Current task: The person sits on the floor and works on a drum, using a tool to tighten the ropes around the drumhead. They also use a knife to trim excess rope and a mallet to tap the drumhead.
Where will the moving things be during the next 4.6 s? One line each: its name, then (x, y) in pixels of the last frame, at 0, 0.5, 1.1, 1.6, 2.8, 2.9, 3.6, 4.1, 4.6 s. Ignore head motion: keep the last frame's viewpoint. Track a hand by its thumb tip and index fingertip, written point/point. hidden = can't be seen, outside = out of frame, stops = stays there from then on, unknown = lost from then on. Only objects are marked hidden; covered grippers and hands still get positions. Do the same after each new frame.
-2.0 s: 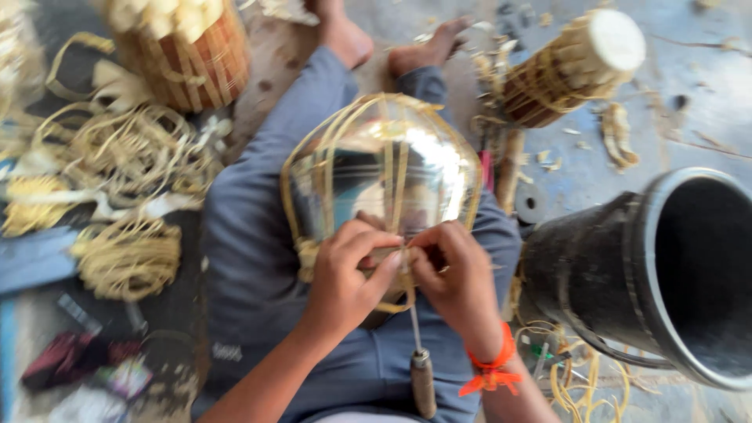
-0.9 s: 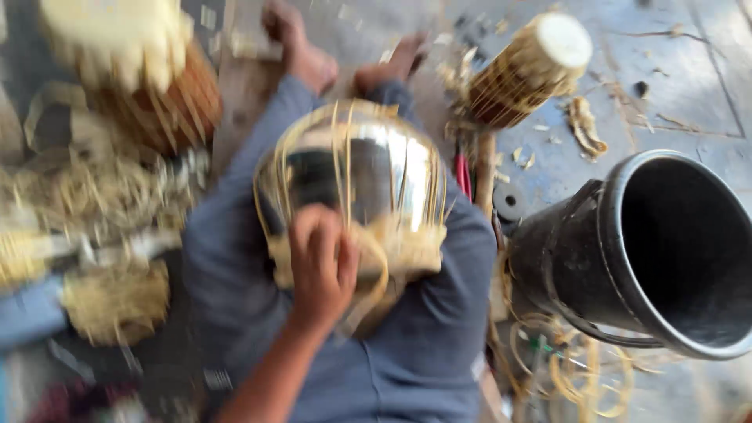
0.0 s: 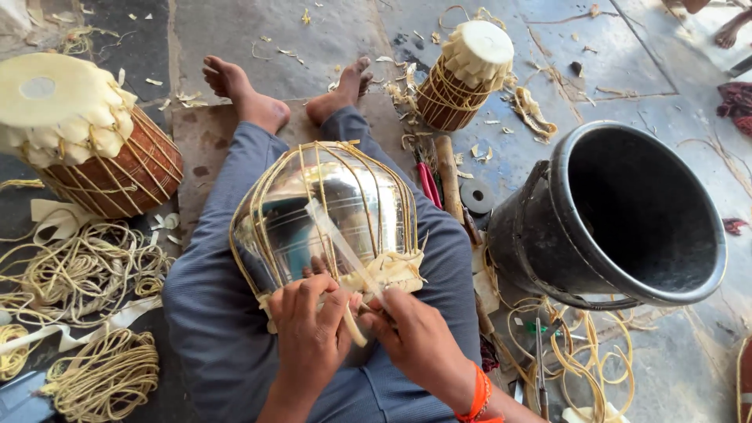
long awl with wooden handle: (374, 288) (400, 341) (451, 310) (409, 368) (379, 371) stops
pale rawhide strip: (353, 324) (339, 340) (331, 333) (316, 331) (359, 312) (351, 304) (357, 319) stops
left hand: (353, 304)/(346, 293) (343, 307)/(344, 295) (336, 296)/(335, 282) (333, 283)/(333, 280) (390, 358)/(392, 332) (397, 363)/(397, 334) (318, 299)/(315, 291) (324, 285)/(319, 280) (336, 293)/(328, 278)
right hand: (367, 318)/(379, 311) (374, 311)/(377, 333) (456, 327)/(435, 288) (425, 392)/(400, 346) (403, 355)/(404, 332) (409, 353)/(410, 330) (355, 296)/(360, 291) (358, 277)/(363, 274) (350, 279)/(352, 272)

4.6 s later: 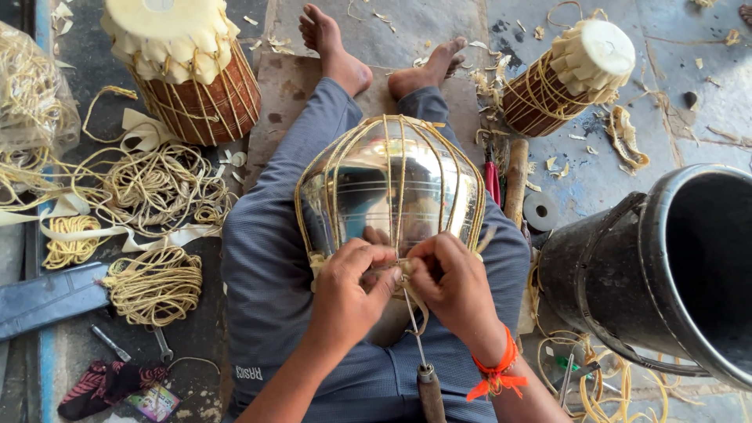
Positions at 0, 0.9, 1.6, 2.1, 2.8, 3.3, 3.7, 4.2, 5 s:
shiny metal drum with laced hide head: (390, 200) (384, 192) (400, 193) (396, 211) (388, 202) (385, 197) (398, 205) (352, 214) (365, 197)
long awl with wooden handle: (424, 367) (503, 371) (534, 383) stops
small tool with dark red handle: hidden hidden (505, 352) (495, 299) (459, 410) (503, 374) (451, 335) (465, 265) (450, 298)
pale rawhide strip: (417, 305) (388, 262) (378, 253) (401, 279) (424, 328) (453, 312) (332, 131) (291, 247) (384, 323)
left hand: (398, 272)/(393, 255) (385, 239)/(385, 248) (392, 250)/(391, 260) (406, 260)/(407, 268) (397, 247)/(391, 245) (417, 289)/(418, 292) (350, 117)/(350, 124) (318, 221)/(317, 228) (406, 256)/(408, 237)
right hand: (414, 262)/(417, 255) (502, 387)/(504, 372) (511, 359)/(514, 350) (496, 322)/(493, 308) (463, 386)/(456, 404) (536, 346)/(502, 357) (481, 310)/(464, 311) (466, 255)/(471, 246) (459, 291)/(469, 281)

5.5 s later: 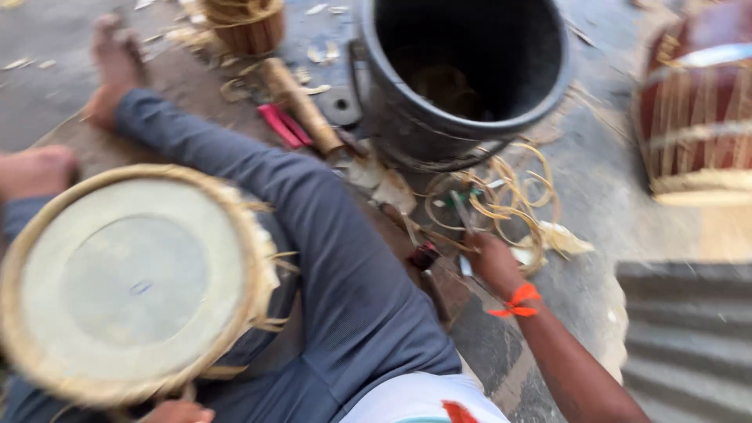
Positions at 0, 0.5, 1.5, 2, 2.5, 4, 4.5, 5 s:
shiny metal drum with laced hide head: (147, 288) (180, 232) (180, 232) (180, 232) (180, 232) (180, 232) (180, 232) (192, 253)
long dark knife: (466, 223) (489, 221) (282, 342) (227, 347) (194, 382) (325, 212) (438, 202) (428, 220)
pale rawhide strip: (188, 394) (250, 303) (272, 304) (263, 316) outside (131, 373) (266, 53) (342, 33)
left hand: (244, 414)/(249, 377) (180, 382)/(160, 388) (208, 378)/(206, 381) (207, 381)/(204, 401) outside outside (343, 13)/outside (100, 247)/(62, 229)
right hand: (472, 257)/(470, 239) (500, 248)/(511, 237) (322, 369)/(314, 340) (275, 364)/(282, 351) (239, 391)/(245, 379) (345, 260)/(339, 259) (447, 230)/(452, 213) (362, 257)/(352, 220)

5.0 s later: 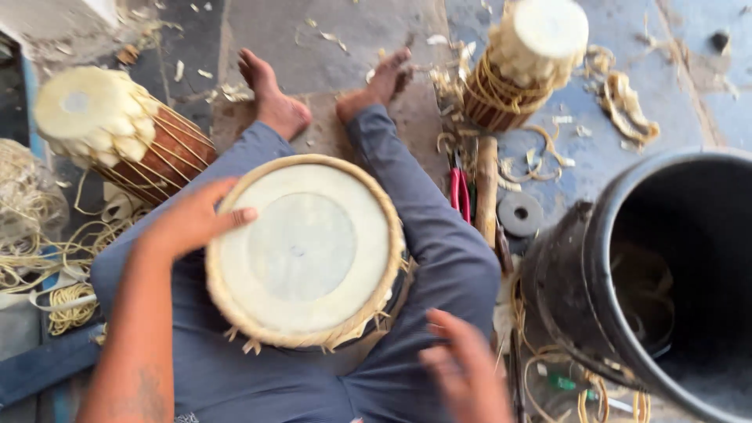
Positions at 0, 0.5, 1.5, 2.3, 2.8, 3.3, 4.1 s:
shiny metal drum with laced hide head: (305, 253) (299, 155) (290, 134) (263, 109) (325, 74) (307, 75) (305, 74)
left hand: (256, 209)/(244, 178) (241, 150)/(237, 125) (278, 97)/(262, 62) (286, 156)/(203, 128) (260, 94)/(253, 87) (319, 122)/(307, 122) (348, 111)/(309, 44)
right hand: (428, 357)/(442, 317) (343, 227)/(375, 168) (310, 102)/(327, 65) (324, 80)/(326, 66) outside (372, 17)/(369, 30) (379, 94)/(385, 74)

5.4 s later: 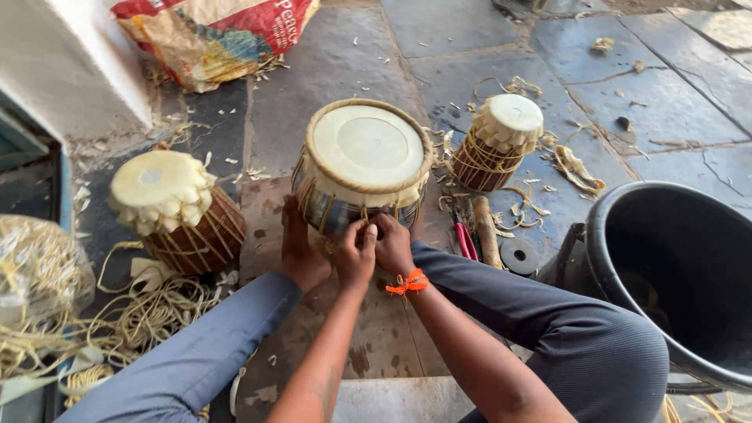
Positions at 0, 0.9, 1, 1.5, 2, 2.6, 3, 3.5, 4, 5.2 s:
shiny metal drum with laced hide head: (364, 165) (356, 159) (357, 160) (357, 165) (355, 164) (354, 152) (341, 147) (350, 148) (342, 148) (347, 152)
thick wooden mallet stick: (485, 233) (489, 245) (486, 231) (455, 155) (449, 134) (472, 137) (535, 113) (664, 384) (555, 281) (447, 153)
black plastic bucket: (664, 282) (664, 282) (664, 282) (664, 282) (664, 282) (664, 282) (664, 282) (664, 282) (667, 283) (680, 249)
left hand: (372, 225)/(365, 220) (371, 233)/(356, 222) (372, 236)/(358, 225) (370, 233)/(357, 222) (365, 228)/(352, 218) (360, 220)/(349, 208) (356, 224)/(343, 208) (347, 224)/(334, 203) (345, 229)/(334, 208) (354, 217)/(356, 214)
right hand: (366, 228)/(371, 224) (480, 245)/(491, 234) (481, 233)/(486, 217) (474, 139)/(466, 125) (479, 123)/(474, 88) (475, 152)/(467, 151) (524, 192)/(541, 159) (613, 407)/(640, 395) (550, 358)/(559, 340) (493, 202)/(498, 165)

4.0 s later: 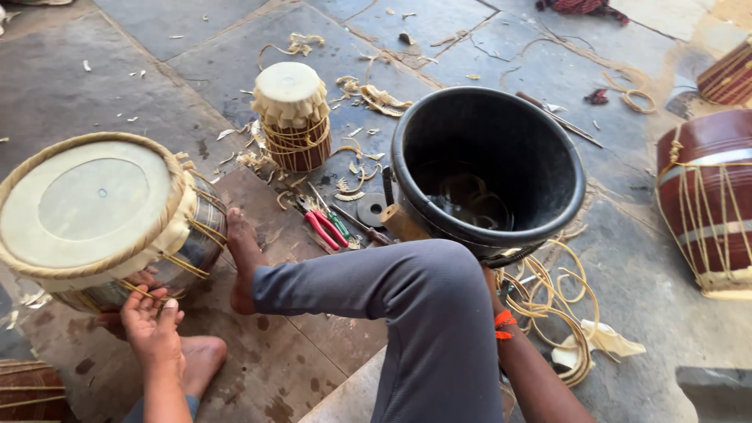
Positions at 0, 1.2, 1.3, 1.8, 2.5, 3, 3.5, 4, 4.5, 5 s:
shiny metal drum with laced hide head: (106, 221) (114, 222) (114, 218) (117, 225) (124, 191) (121, 216) (110, 226) (119, 217) (134, 206) (130, 215)
thick wooden mallet stick: (405, 226) (68, 243) outside outside (77, 357) outside stops
black plastic bucket: (484, 176) (478, 145) stops
left hand: (173, 302)/(145, 288) (173, 285)/(176, 280) (171, 286)/(182, 282) (168, 289)/(190, 295) (182, 285)/(185, 276) (173, 284)/(184, 282) (173, 293)/(181, 294) (174, 280)/(175, 283) (193, 275)/(189, 274) (215, 277)/(209, 269)
right hand: (441, 287)/(440, 266) (259, 217)/(257, 168) (219, 251)/(215, 207) (168, 230)/(146, 171) (248, 330)/(236, 291) (297, 344)/(277, 330) (197, 266)/(201, 258) (202, 263)/(206, 258) (209, 244)/(207, 256) (203, 255)/(201, 242)

